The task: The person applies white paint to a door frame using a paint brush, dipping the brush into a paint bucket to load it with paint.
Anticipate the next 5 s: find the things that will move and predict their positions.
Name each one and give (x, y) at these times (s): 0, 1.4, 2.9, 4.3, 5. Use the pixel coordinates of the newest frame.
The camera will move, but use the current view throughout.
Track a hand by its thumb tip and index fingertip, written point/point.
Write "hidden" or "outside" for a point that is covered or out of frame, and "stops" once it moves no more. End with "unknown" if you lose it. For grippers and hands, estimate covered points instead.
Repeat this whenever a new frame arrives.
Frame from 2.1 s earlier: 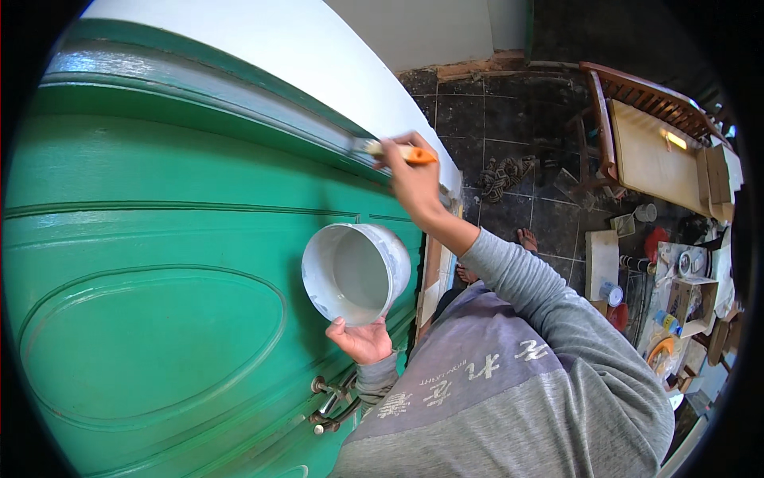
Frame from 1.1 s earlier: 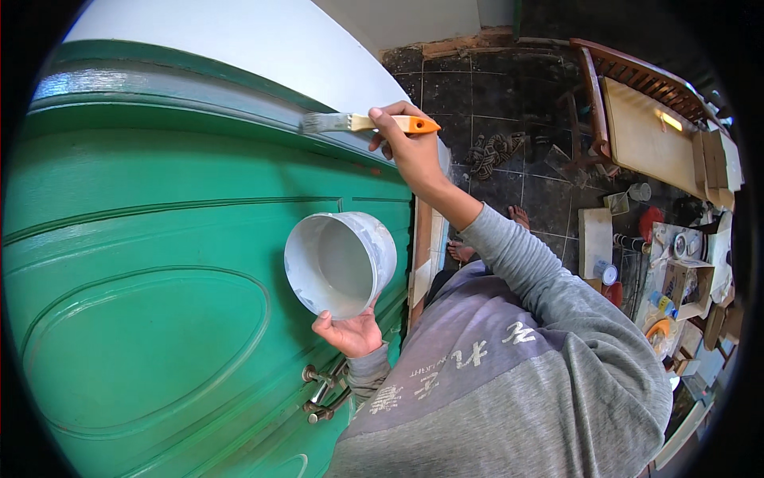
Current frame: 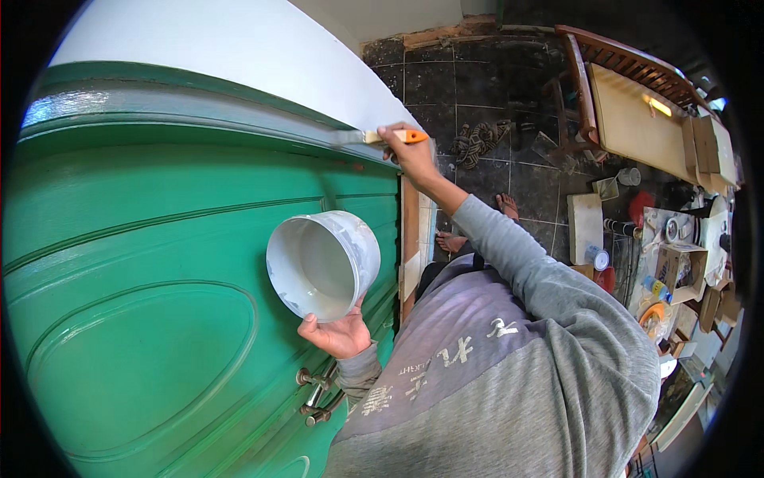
white plastic paint bucket: (322, 265) (493, 163) (517, 174) (544, 169) (473, 172)
paint brush with orange handle: (382, 136) (532, 122) (587, 78) (592, 109) (527, 87)
left hand: (307, 314)/(307, 277) (493, 218)/(477, 193) (529, 234)/(492, 207) (550, 218)/(513, 202) (473, 216)/(443, 208)
right hand: (380, 131)/(381, 137) (540, 126)/(531, 112) (585, 70)/(571, 67) (596, 113)/(590, 103) (525, 88)/(521, 88)

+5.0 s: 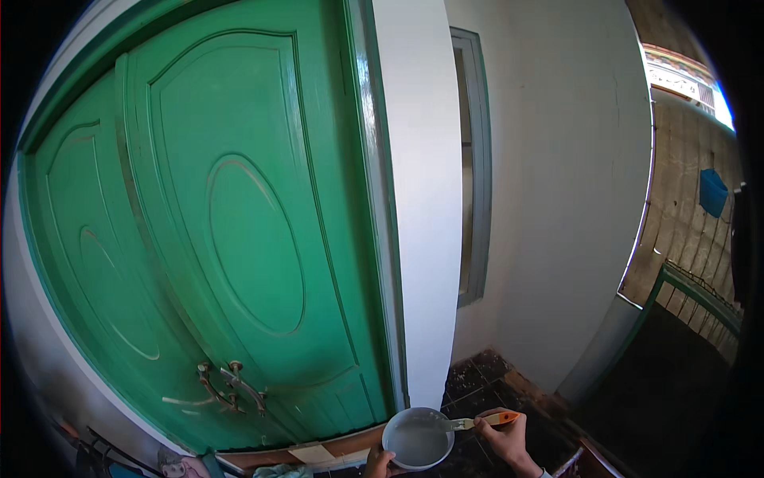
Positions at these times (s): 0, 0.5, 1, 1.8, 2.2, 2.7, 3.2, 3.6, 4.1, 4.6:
white plastic paint bucket: (418, 439) (415, 425) (396, 404) (345, 382) (347, 374) stops
paint brush with orange handle: (480, 422) (477, 408) (461, 376) outside outside outside outside hidden hidden hidden
left hand: (390, 448)/(385, 433) (388, 438)/(390, 429) (364, 416)/(375, 408) (313, 394)/(325, 391) (322, 401)/(325, 393) (330, 400)/(327, 385) (331, 405)/(332, 396) (327, 398)/(334, 392) (326, 396)/(338, 396) (321, 387)/(331, 388)
right hand: (477, 420)/(478, 421) (475, 407)/(476, 408) (468, 370)/(466, 372) outside outside outside outside outside outside outside

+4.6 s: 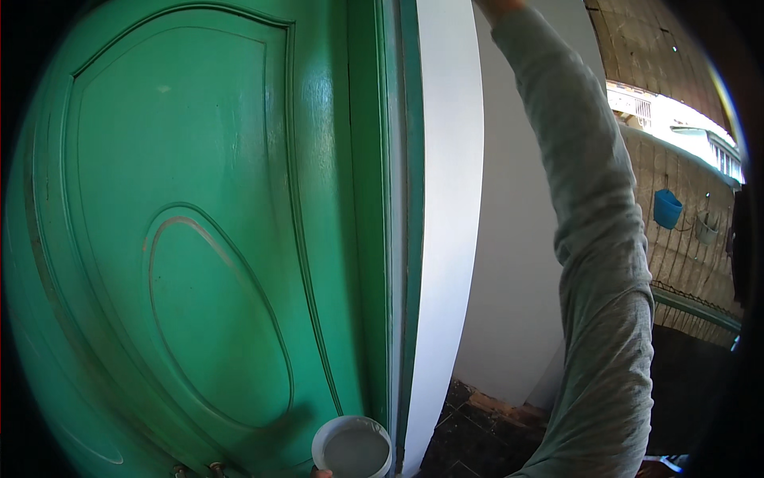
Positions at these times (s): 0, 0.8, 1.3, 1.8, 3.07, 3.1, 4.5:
white plastic paint bucket: (352, 449) (425, 463) (435, 464) (427, 461) (393, 450) (391, 450) (342, 440)
paint brush with orange handle: hidden (440, 453) (481, 423) (485, 423) (449, 418) (450, 415) (406, 4)
left hand: (324, 469)/(331, 466) outside/(394, 467) outside/(403, 468) (402, 477)/(401, 468) (365, 470)/(368, 458) (363, 470)/(367, 457) (309, 459)/(321, 458)
right hand: outside (443, 455)/(439, 451) (479, 426)/(480, 421) (485, 421)/(485, 417) (451, 418)/(449, 413) (451, 416)/(448, 412) outside/(448, 2)

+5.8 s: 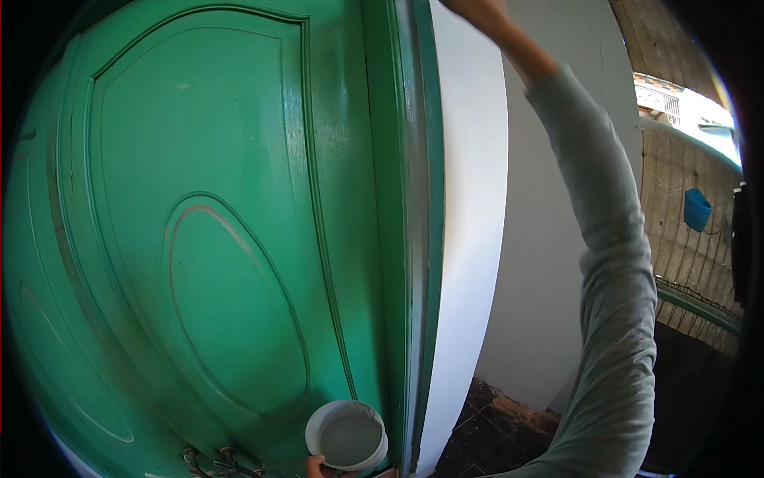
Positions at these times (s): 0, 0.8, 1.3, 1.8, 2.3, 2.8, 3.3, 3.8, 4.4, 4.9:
paint brush with orange handle: hidden (422, 7) (437, 60) (450, 128) (452, 146) (455, 165) (455, 197) (453, 229) (439, 75) outside
right hand: outside (424, 16)/(422, 17) outside (458, 136)/(449, 127) outside (462, 172)/(455, 165) outside (459, 238)/(447, 233) outside outside

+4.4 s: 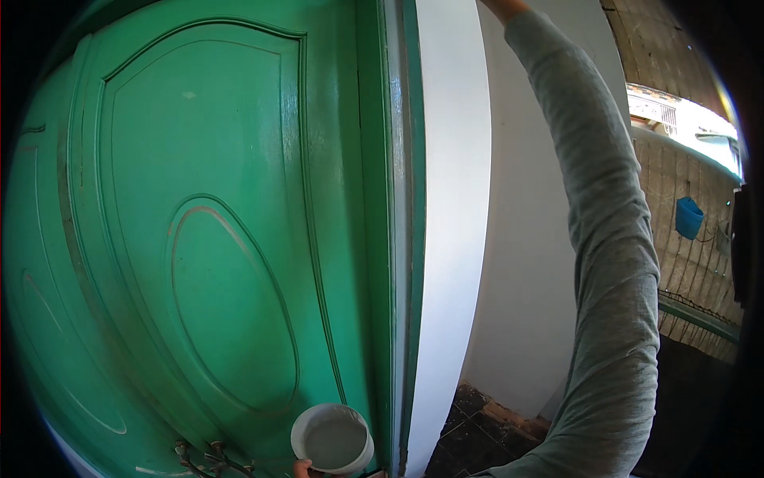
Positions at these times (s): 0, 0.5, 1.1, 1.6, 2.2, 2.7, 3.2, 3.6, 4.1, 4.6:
white plastic paint bucket: (332, 440) (338, 440) (336, 435) (332, 432) (331, 438) (327, 449) (315, 453) (315, 453) (311, 455) (309, 456)
paint brush with orange handle: (423, 89) (408, 1) (424, 11) (423, 78) (419, 173) (412, 355) (410, 336) (408, 379) (405, 417) (415, 325)
left hand: (303, 459)/(315, 454) (307, 458)/(319, 453) (305, 455)/(316, 449) (302, 450)/(314, 446) (295, 452)/(309, 440) (288, 461)/(307, 452) (275, 464)/(294, 454) (278, 462)/(293, 450) (272, 462)/(290, 454) (269, 463)/(287, 452)
right hand: outside outside (425, 15)/(420, 12) outside (410, 173)/(408, 164) (420, 365)/(409, 352) (410, 339)/(404, 330) (426, 266)/(424, 252) (408, 423)/(403, 412) (416, 330)/(407, 319)

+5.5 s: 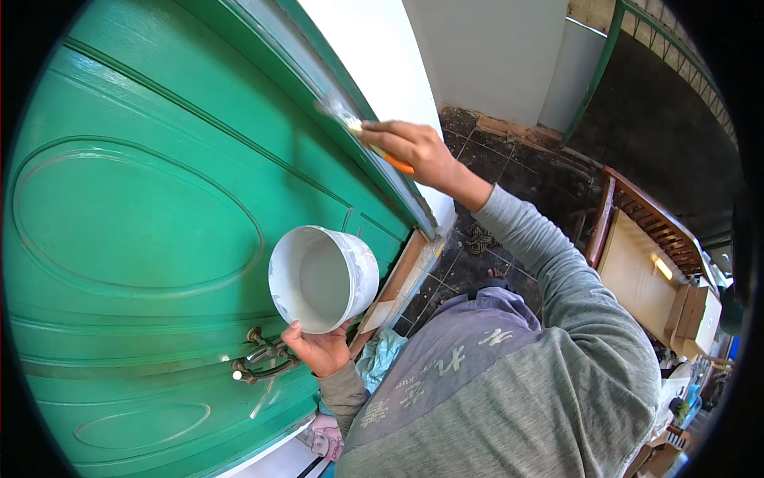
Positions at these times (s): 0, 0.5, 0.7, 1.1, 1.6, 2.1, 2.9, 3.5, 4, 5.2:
white plastic paint bucket: (323, 278) (323, 280) (324, 281) (324, 283) (334, 268) (435, 268) (504, 272) (499, 262) (487, 274) (485, 276)
paint brush with orange handle: (366, 136) (394, 170) (392, 173) (394, 168) (513, 239) (551, 356) (585, 337) (582, 326) (580, 323) (576, 319)
left hand: (291, 322)/(301, 290) (290, 322)/(299, 290) (292, 321)/(300, 289) (291, 321)/(301, 290) (296, 299)/(308, 272) (405, 285)/(410, 260) (492, 267)/(499, 261) (487, 258)/(494, 255) (474, 271)/(480, 268) (474, 273)/(479, 269)
right hand: (380, 150)/(364, 136) (403, 184)/(391, 167) (403, 185)/(392, 170) (392, 178)/(388, 164) (521, 232)/(509, 238) (561, 356)/(551, 354) (586, 332)/(584, 336) (582, 324)/(582, 329) (578, 321)/(578, 327) (575, 317)/(574, 322)

